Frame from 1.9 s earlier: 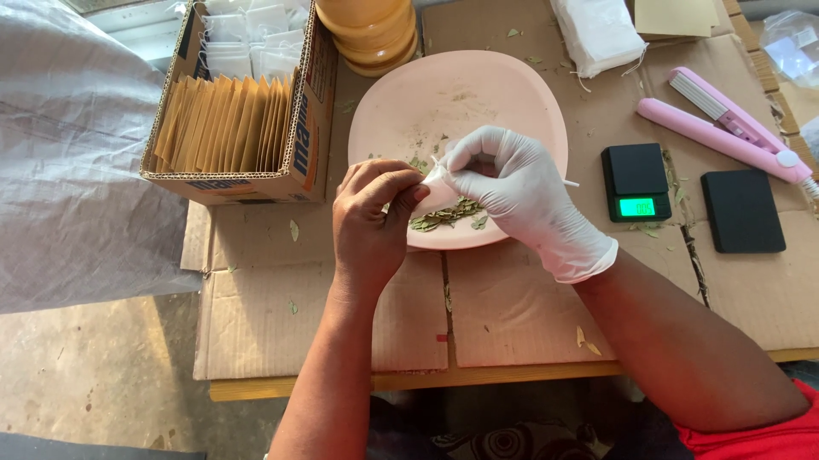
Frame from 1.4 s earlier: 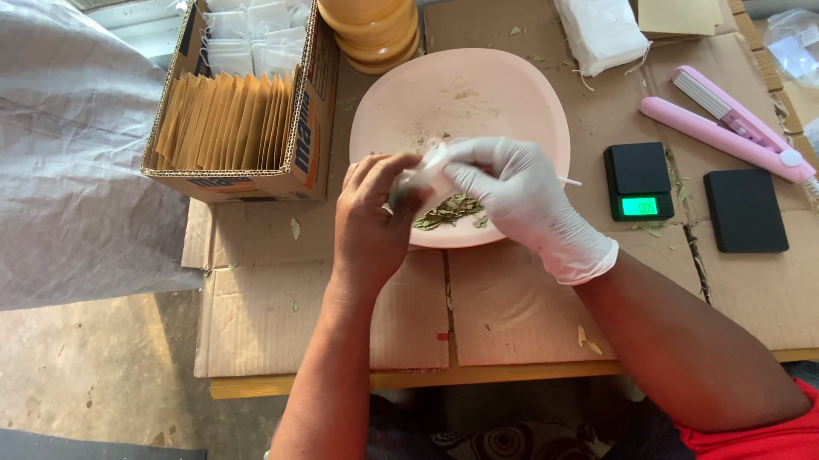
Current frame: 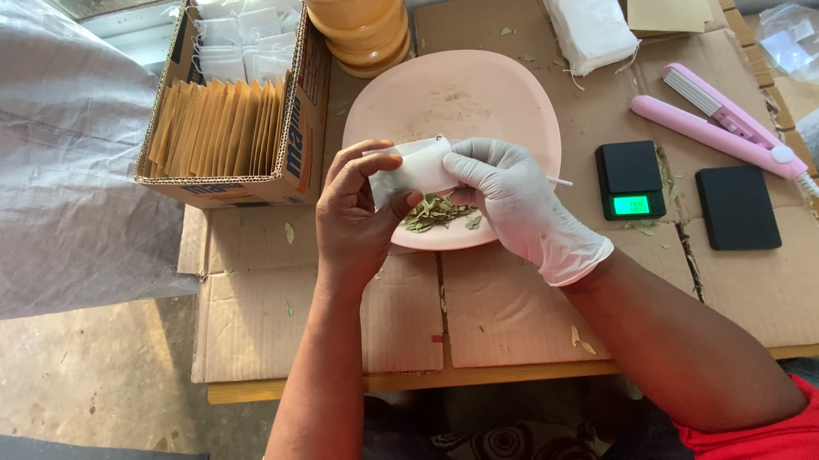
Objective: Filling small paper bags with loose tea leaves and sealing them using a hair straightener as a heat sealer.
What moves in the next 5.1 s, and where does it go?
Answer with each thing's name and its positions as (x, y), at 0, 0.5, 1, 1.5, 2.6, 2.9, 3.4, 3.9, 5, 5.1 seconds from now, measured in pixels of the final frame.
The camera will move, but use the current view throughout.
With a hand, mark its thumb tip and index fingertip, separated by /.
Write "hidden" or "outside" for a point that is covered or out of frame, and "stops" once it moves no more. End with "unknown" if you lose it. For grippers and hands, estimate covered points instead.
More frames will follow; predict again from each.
white drawstring tea bag: (415, 170) (414, 169) (413, 166) (403, 162) (416, 169) (414, 170) (415, 166) (413, 164) (411, 147) (416, 150)
left hand: (419, 192)/(396, 160) (408, 184)/(396, 162) (402, 178)/(392, 159) (391, 168)/(394, 141) (406, 172)/(418, 146) (404, 171)/(415, 147) (404, 170)/(414, 146) (404, 168)/(412, 140) (398, 165)/(370, 139) (415, 171)/(376, 134)
right hand: (436, 155)/(437, 162) (438, 159)/(437, 163) (442, 158)/(438, 157) (456, 148)/(450, 128) (447, 170)/(427, 146) (446, 169)/(426, 147) (445, 170)/(426, 146) (447, 169)/(427, 142) (446, 157)/(448, 117) (445, 157)/(444, 121)

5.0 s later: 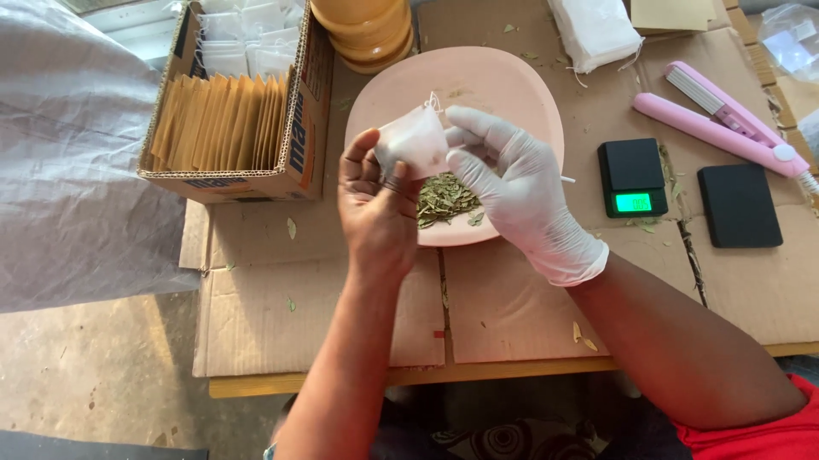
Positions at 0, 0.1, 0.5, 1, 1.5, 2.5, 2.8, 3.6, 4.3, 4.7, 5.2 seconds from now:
white drawstring tea bag: (413, 142) (419, 144) (430, 152) (433, 161) (435, 166) (443, 165) (443, 159) (435, 138) (432, 147) (441, 149) (447, 163)
left hand: (401, 160)/(373, 133) (417, 166)/(379, 128) (427, 167)/(405, 136) (413, 159)/(424, 160) (421, 167)/(419, 172) (436, 162)/(432, 157) (422, 158)/(432, 164) (425, 156)/(429, 157) (432, 161)/(429, 146) (432, 159)/(423, 182) (457, 173)/(442, 144)
right hand: (449, 151)/(452, 111) (448, 151)/(448, 115) (459, 140)/(450, 118) (455, 148)/(458, 108) (451, 145)/(456, 102) (455, 150)/(457, 117) (451, 149)/(456, 109) (454, 145)/(460, 104) (455, 148)/(455, 108) (462, 144)/(461, 103) (466, 139)/(464, 102)

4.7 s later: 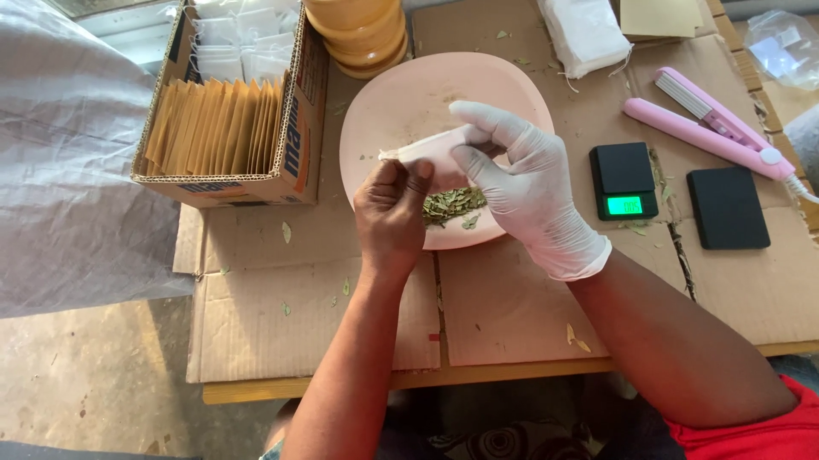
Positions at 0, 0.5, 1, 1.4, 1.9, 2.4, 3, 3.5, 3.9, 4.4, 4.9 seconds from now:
white drawstring tea bag: (435, 155) (441, 168) (446, 169) (439, 166) (443, 162) (446, 161) (605, 144) (645, 148) (652, 138) (517, 178) (500, 167)
left hand: (426, 164)/(418, 187) (451, 177)/(436, 149) (457, 176)/(441, 158) (451, 171)/(439, 166) (434, 164)/(435, 176) (430, 165)/(431, 172) (451, 175)/(448, 165) (469, 180)/(467, 171) (467, 177)/(465, 167) (502, 195)/(481, 150) (489, 184)/(462, 144)
right hand: (456, 149)/(454, 109) (459, 144)/(457, 108) (453, 146)/(459, 108) (455, 146)/(458, 113) (454, 148)/(456, 112) (457, 139)/(460, 109) (637, 128)/(642, 89) (674, 130)/(672, 96) (674, 126)/(682, 92) (610, 172)/(595, 171) (682, 192)/(649, 205)

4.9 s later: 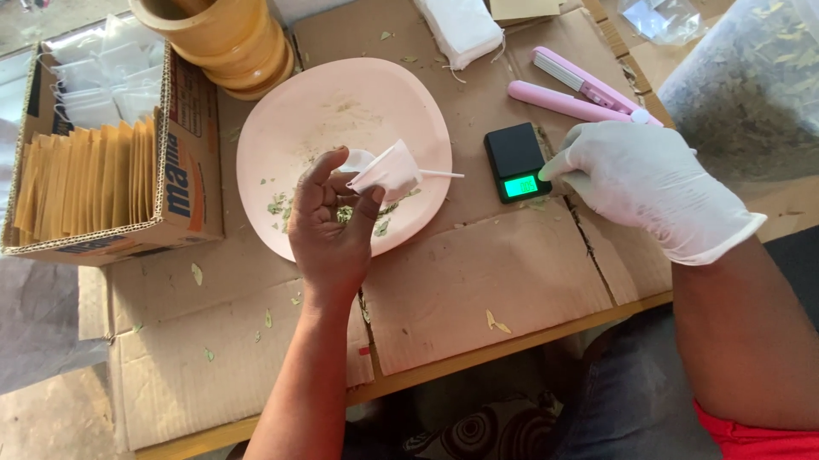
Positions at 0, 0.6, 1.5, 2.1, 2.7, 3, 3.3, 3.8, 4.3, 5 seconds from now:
white drawstring tea bag: (388, 172) (407, 182) (514, 134) stops
left hand: (379, 192)/(343, 156) (393, 198)/(361, 159) (392, 194)/(370, 160) (392, 195)/(371, 162) (392, 195)/(371, 161) (392, 195)/(371, 162) (392, 196)/(371, 161) (392, 196)/(370, 161) (393, 196)/(371, 161) (385, 193)/(363, 160)
right hand: (566, 166)/(544, 182) (524, 154)/(498, 135) (537, 113)/(513, 101) (533, 117)/(509, 88) (513, 90)/(537, 53) (514, 91)/(538, 52) (513, 91)/(538, 52) (516, 95)/(535, 55) (514, 95)/(529, 56) (507, 102)/(493, 113)

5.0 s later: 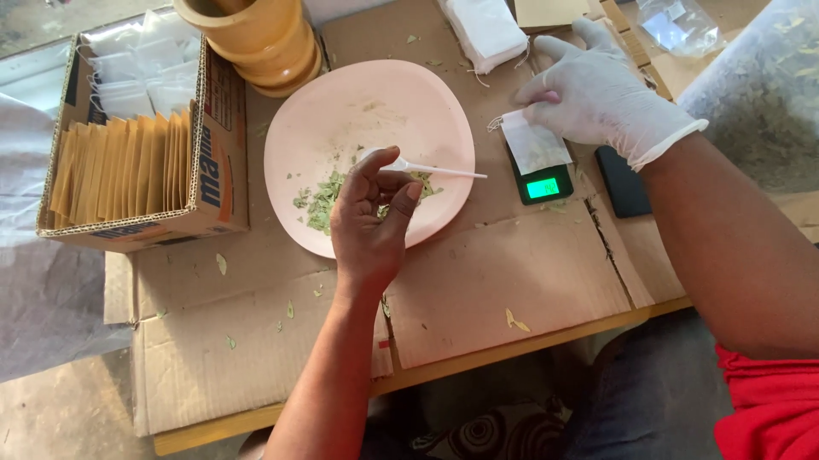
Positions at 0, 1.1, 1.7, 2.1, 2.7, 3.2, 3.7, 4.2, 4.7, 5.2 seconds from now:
white drawstring tea bag: (535, 141) (334, 172) (324, 180) (326, 183) (351, 190) (352, 191) (336, 179) (345, 180) (339, 170) (346, 173)
white plastic spoon: (417, 167) (417, 167) (407, 164) (401, 135) (372, 153) (368, 153) (394, 141) (388, 165) stops
left hand: (415, 188)/(396, 156) (333, 179)/(323, 166) (302, 175)/(310, 180) (304, 176)/(315, 182) (338, 177)/(346, 182) (355, 185)/(339, 181) (325, 176)/(327, 177) (330, 177)/(334, 171) (318, 180)/(295, 147) (312, 172)/(305, 159)
right hand: (532, 105)/(517, 117) (357, 150)/(349, 147) (417, 169)/(410, 159) (416, 140)/(411, 136) (347, 183)/(340, 131) (351, 172)/(345, 130) (392, 137)/(392, 136) (396, 151)/(386, 152) (393, 159)/(399, 159) (392, 168)/(391, 171)

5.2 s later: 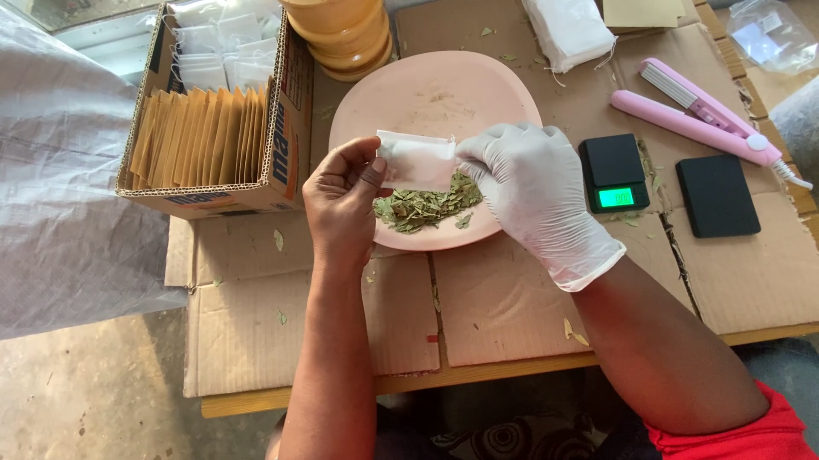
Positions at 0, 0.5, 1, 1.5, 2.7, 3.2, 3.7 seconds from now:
white drawstring tea bag: (416, 161) (414, 164) (410, 166) (398, 161) (372, 164) (386, 163) (422, 158)
white plastic spoon: (457, 160) (452, 167) (450, 170) (461, 159) (467, 142) (472, 150) (554, 164)
left hand: (383, 157)/(376, 143) (383, 158)/(377, 144) (383, 159)/(374, 143) (375, 162)/(365, 147) (386, 158)/(380, 142) (412, 160)/(396, 130) (447, 186)/(409, 124)
right hand: (463, 161)/(463, 163) (462, 166)/(455, 165) (461, 167)/(449, 163) (477, 156)/(465, 155) (490, 146)/(476, 141) (478, 154)/(481, 144) (431, 175)/(433, 176)

